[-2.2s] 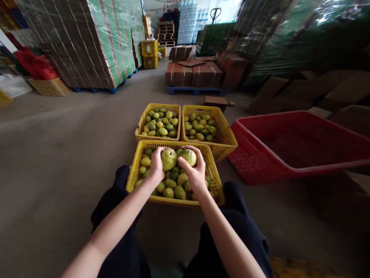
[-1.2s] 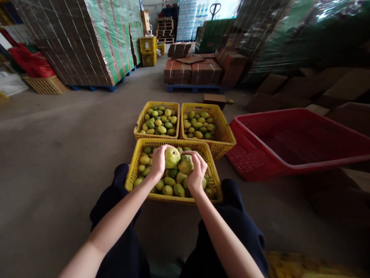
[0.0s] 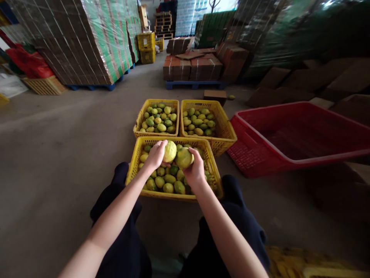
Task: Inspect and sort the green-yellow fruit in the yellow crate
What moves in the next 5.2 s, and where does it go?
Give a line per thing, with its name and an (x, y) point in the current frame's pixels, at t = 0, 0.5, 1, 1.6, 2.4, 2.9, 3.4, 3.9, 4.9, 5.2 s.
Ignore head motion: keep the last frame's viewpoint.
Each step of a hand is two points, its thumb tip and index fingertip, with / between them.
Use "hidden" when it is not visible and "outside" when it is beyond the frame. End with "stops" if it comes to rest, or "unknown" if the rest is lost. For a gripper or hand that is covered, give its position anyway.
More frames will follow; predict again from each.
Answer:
pale yellow-green fruit: (169, 151) (172, 152) (169, 150) (163, 148) (165, 150) (164, 147) (165, 147) (167, 153) stops
left hand: (168, 139)/(169, 145) (171, 141)/(174, 145) (165, 134)/(169, 141) (159, 141)/(170, 141) (160, 145)/(169, 143) (157, 141)/(166, 140) (160, 137)/(167, 137) (164, 138)/(170, 142) (164, 138)/(172, 143) (164, 139)/(172, 145)
right hand: (190, 144)/(185, 150) (196, 143)/(189, 148) (189, 144)/(189, 149) (188, 147)/(186, 149) (187, 149)/(182, 148) (184, 148)/(177, 147) (185, 144)/(181, 146) (186, 144)/(182, 148) (186, 150)/(185, 155) (186, 150)/(184, 155)

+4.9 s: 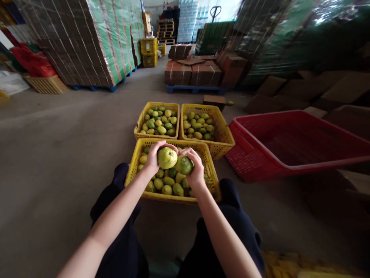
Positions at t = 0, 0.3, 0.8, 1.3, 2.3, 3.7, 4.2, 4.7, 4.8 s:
pale yellow-green fruit: (167, 158) (167, 158) (167, 157) (167, 157) (167, 150) hidden (163, 155) stops
green fruit with yellow patches: (184, 164) (185, 165) (184, 164) (184, 164) (184, 156) (185, 153) (179, 158) stops
left hand: (165, 140)/(173, 145) (165, 141)/(173, 147) (165, 141)/(172, 150) (165, 141)/(172, 149) (163, 139)/(166, 141) unknown
right hand: (187, 152)/(185, 157) (186, 152)/(184, 157) (186, 152)/(184, 158) (186, 152)/(183, 157) (189, 146)/(183, 147) (176, 155)/(185, 146) (180, 149)/(182, 152) (185, 150)/(181, 152) (184, 151)/(182, 151)

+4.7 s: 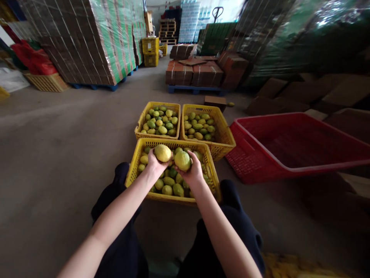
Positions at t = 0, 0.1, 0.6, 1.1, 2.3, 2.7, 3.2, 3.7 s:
left hand: (155, 146)/(161, 145) (156, 146)/(161, 145) (157, 146)/(164, 144) (161, 149)/(168, 145) (159, 146)/(165, 143) (159, 144)/(162, 143) (160, 148)/(166, 145) (161, 149)/(167, 145)

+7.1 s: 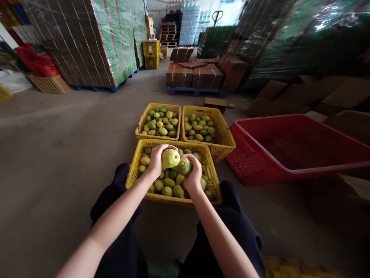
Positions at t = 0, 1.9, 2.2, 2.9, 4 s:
pale yellow-green fruit: (171, 158) (170, 151) (169, 152) hidden (162, 147)
left hand: (167, 145)/(174, 150) (174, 144)/(173, 145) (165, 141)/(168, 144) unknown

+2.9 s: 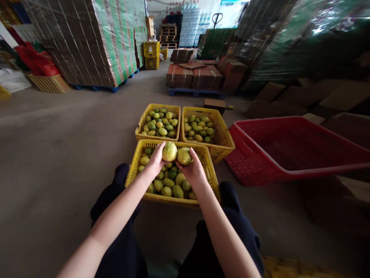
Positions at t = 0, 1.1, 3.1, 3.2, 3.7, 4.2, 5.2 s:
pale yellow-green fruit: hidden (162, 148) (156, 150) (159, 152) (175, 176) (188, 156) hidden
right hand: (188, 146)/(185, 150) (191, 148)/(181, 153) (166, 160)/(170, 160) (178, 164)/(180, 165) (196, 165)/(193, 166) (219, 166)/(222, 166) (244, 191)/(245, 189)

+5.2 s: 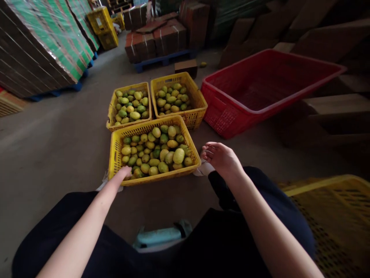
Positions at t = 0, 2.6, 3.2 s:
pale yellow-green fruit: hidden (146, 159) (137, 171)
smooth yellow-green fruit: hidden (160, 150) (146, 200)
left hand: (140, 161)/(138, 165) (150, 160)/(144, 158) (128, 173)/(134, 166)
right hand: (209, 145)/(208, 144) (159, 139)/(160, 142) (144, 183)/(137, 188)

